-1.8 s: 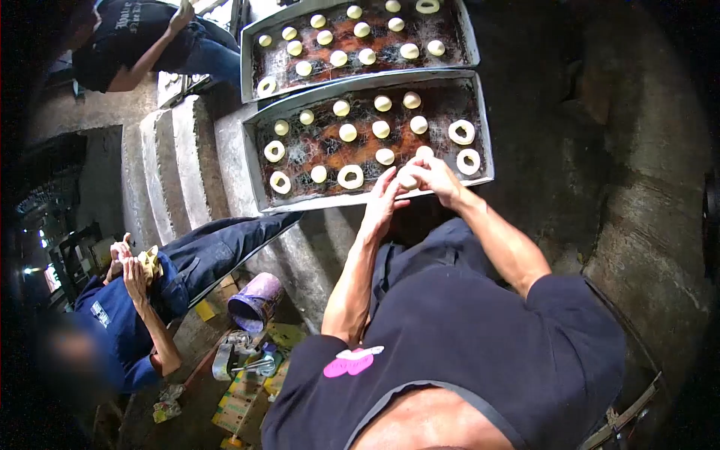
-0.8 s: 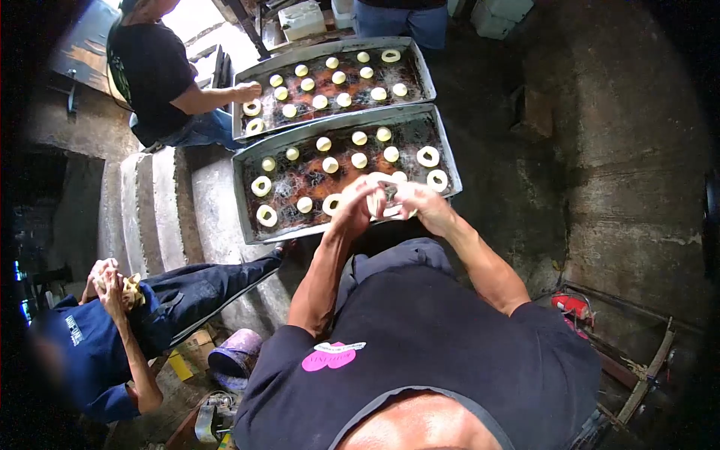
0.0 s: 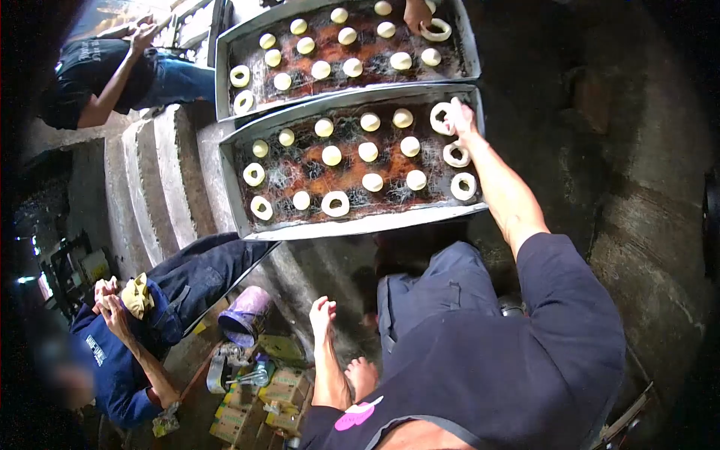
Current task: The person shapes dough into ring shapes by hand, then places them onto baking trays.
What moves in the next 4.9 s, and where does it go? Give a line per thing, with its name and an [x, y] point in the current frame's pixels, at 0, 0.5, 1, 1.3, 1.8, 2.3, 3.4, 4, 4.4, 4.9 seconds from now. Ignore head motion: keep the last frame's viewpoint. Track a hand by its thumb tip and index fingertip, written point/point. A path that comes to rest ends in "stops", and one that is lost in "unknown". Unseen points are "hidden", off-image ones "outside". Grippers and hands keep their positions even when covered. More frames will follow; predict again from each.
pale dough piece: [416, 180] [417, 179] [382, 227] [373, 253] [374, 283] [406, 263] [428, 188] stops
pale dough piece: [409, 146] [409, 146] [409, 146] [409, 146] [409, 146] [409, 146] [392, 171] [370, 279] [332, 331] [419, 243]
left hand: [330, 300]/[329, 294] [373, 268]/[373, 261] [370, 235]/[374, 221] [371, 272]/[364, 242] [349, 326]/[353, 313] [378, 268]/[385, 257] [376, 263]/[370, 251] [368, 305]/[363, 270] [322, 338]/[332, 329] [368, 261]/[366, 244]
right hand: [454, 99]/[446, 113] [425, 170]/[431, 168] [385, 236]/[387, 220] [372, 267]/[375, 235] [377, 295]/[370, 284] [413, 278]/[411, 274] [393, 167]/[399, 160] [374, 278]/[378, 259] [354, 329]/[349, 321] [413, 231]/[418, 229]

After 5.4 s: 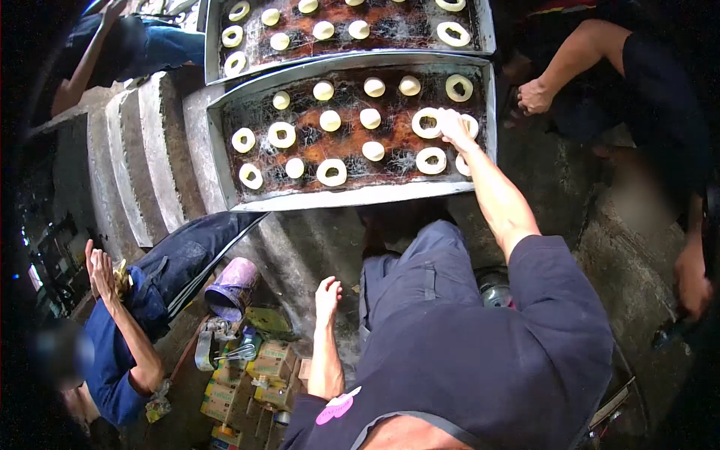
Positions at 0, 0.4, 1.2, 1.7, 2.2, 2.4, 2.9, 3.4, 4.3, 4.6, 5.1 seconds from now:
pale dough piece: [409, 85] [401, 89] [360, 252] [380, 267] [423, 93] [423, 84] stops
pale dough piece: [372, 151] [372, 151] [372, 151] [372, 151] [372, 151] [372, 151] [384, 161] [382, 222] [339, 324] [349, 280] [380, 166]
left hand: [338, 281]/[335, 276] [351, 236]/[348, 225] [345, 290]/[344, 253] [361, 278]/[368, 267] [330, 244]/[328, 236] [338, 232]/[336, 226] [384, 156]/[375, 152] [382, 239]/[373, 207] [330, 325]/[337, 324] [316, 273]/[324, 269] [317, 285]/[314, 279]
right hand: [438, 111]/[440, 117] [398, 87]/[407, 87] [379, 259]/[379, 248] [391, 277]/[388, 274] [419, 81]/[424, 97] [426, 74]/[429, 76] [440, 172]/[439, 164] [384, 234]/[383, 203] [346, 328]/[349, 326] [363, 281]/[369, 281] [382, 157]/[387, 156]

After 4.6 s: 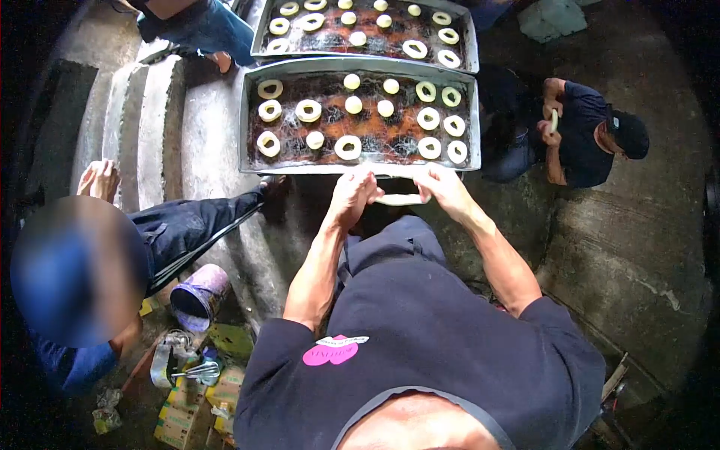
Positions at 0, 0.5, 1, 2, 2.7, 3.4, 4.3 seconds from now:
pale dough piece: [397, 187] [392, 145] [393, 138] [393, 145] stops
pale dough piece: [385, 108] [385, 108] [385, 108] [382, 159] [370, 204] [401, 120] [396, 114]
pale dough piece: [390, 85] [390, 85] [390, 85] [390, 85] [390, 85] [390, 85] [368, 113]
left hand: [372, 174]/[375, 177] [323, 252]/[318, 249] [359, 231]/[354, 227] [385, 160]/[379, 148] [361, 204]/[367, 203] [345, 188]/[340, 182] [357, 161]/[351, 156]
right hand: [415, 178]/[415, 186] [396, 135]/[398, 137] [388, 144]/[389, 139] [392, 162]/[388, 151] [394, 217]/[389, 214] [397, 115]/[399, 122] [374, 112]/[375, 108]

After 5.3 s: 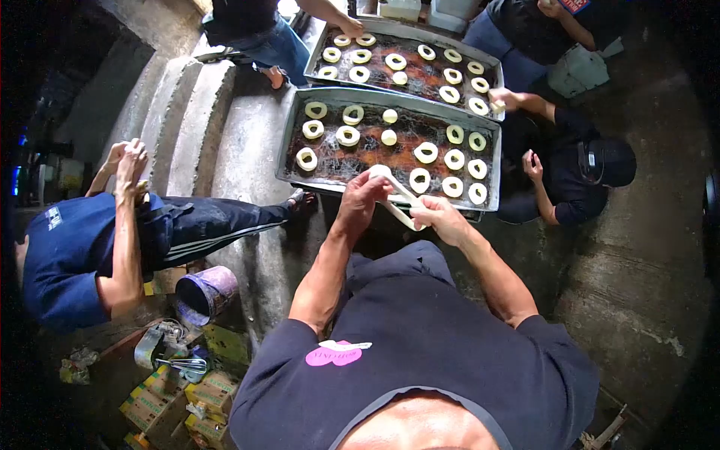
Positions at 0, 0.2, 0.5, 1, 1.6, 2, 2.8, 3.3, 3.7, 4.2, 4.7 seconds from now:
pale dough piece: [396, 195] [413, 182] [426, 123] [428, 112] stops
pale dough piece: [388, 137] [388, 137] [388, 137] [388, 137] [391, 175] [401, 177] [392, 162] [393, 137] [397, 127] stops
left hand: [384, 182]/[388, 182] [389, 198]/[386, 190] [338, 246]/[334, 244] [363, 268]/[360, 267] [389, 175]/[381, 167] [403, 180]/[400, 156] [366, 194]/[361, 187] [346, 316]/[344, 314] [368, 273]/[366, 274] [368, 271]/[374, 274] [342, 225]/[346, 237]
right hand: [419, 203]/[418, 205] [420, 173]/[424, 176] [427, 118]/[426, 123] [420, 119]/[422, 120] [395, 166]/[395, 166] [415, 184]/[412, 172] [390, 156]/[398, 158] [402, 132]/[405, 132] [414, 78]/[414, 78] [449, 164]/[447, 162] [489, 217]/[486, 218]

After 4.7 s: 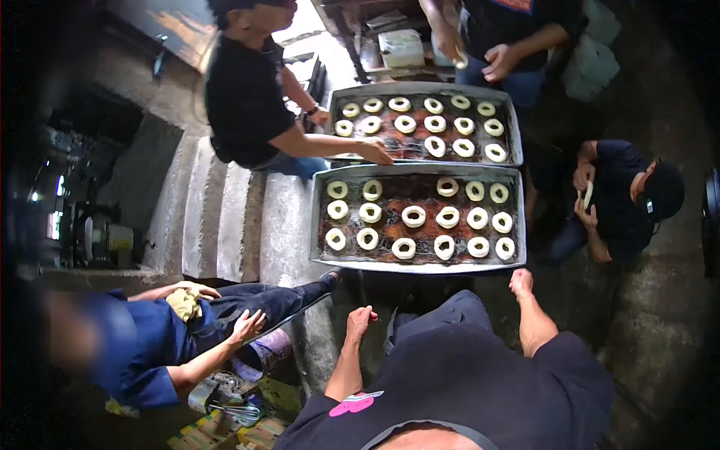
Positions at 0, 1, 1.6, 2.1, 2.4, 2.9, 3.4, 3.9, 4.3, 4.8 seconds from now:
rectangular metal baking tray: [416, 217] [416, 217] [419, 216] [402, 212] [396, 210] [376, 210] stops
pale dough piece: hidden hidden hidden hidden hidden [494, 259] [407, 275] [381, 307] [432, 327] [498, 270]
left hand: [370, 307]/[374, 315] [382, 329]/[385, 334] [413, 339]/[416, 343] [435, 330]/[437, 332] [431, 325]/[432, 327] [429, 306]/[430, 306] [405, 289]/[401, 268] [369, 330]/[366, 305] [416, 332]/[421, 327] [429, 317]/[425, 308]
right hand: [516, 273]/[513, 274] [496, 285]/[496, 281] [516, 236]/[524, 238] [493, 241]/[493, 241] [486, 239]/[487, 240] [494, 255]/[498, 252] [413, 291]/[412, 265] [398, 306]/[393, 290] [436, 324]/[432, 312] [498, 265]/[493, 272]

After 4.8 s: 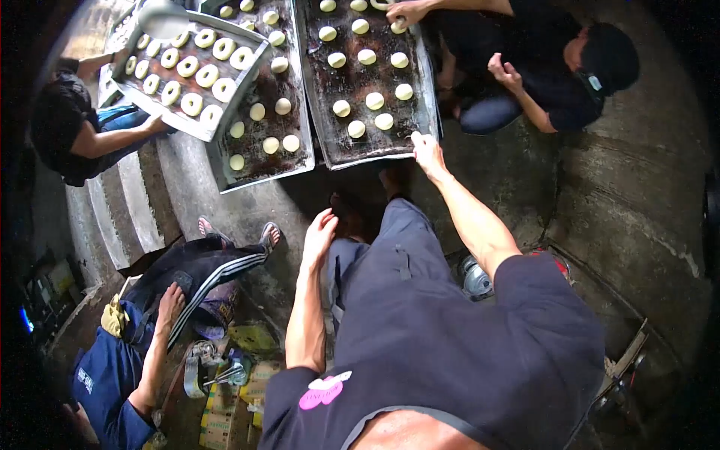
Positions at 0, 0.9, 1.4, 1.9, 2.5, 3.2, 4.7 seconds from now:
pale dough piece: [384, 120] [372, 128] [322, 200] [313, 238] [386, 127] [378, 131] [378, 131]
pale dough piece: [356, 128] [356, 128] [356, 128] [356, 128] [354, 122] [338, 150] [347, 148]
left hand: [336, 221]/[330, 209] [347, 187]/[342, 180] [326, 206]/[316, 175] [296, 221]/[302, 220] [357, 124]/[351, 121] [337, 157]/[326, 136] [306, 209]/[304, 200]
right hand: [416, 133]/[412, 144] [371, 127]/[377, 126] [326, 188]/[325, 162] [344, 232]/[347, 232] [393, 116]/[390, 128] [341, 157]/[337, 144] [341, 149]/[350, 152]

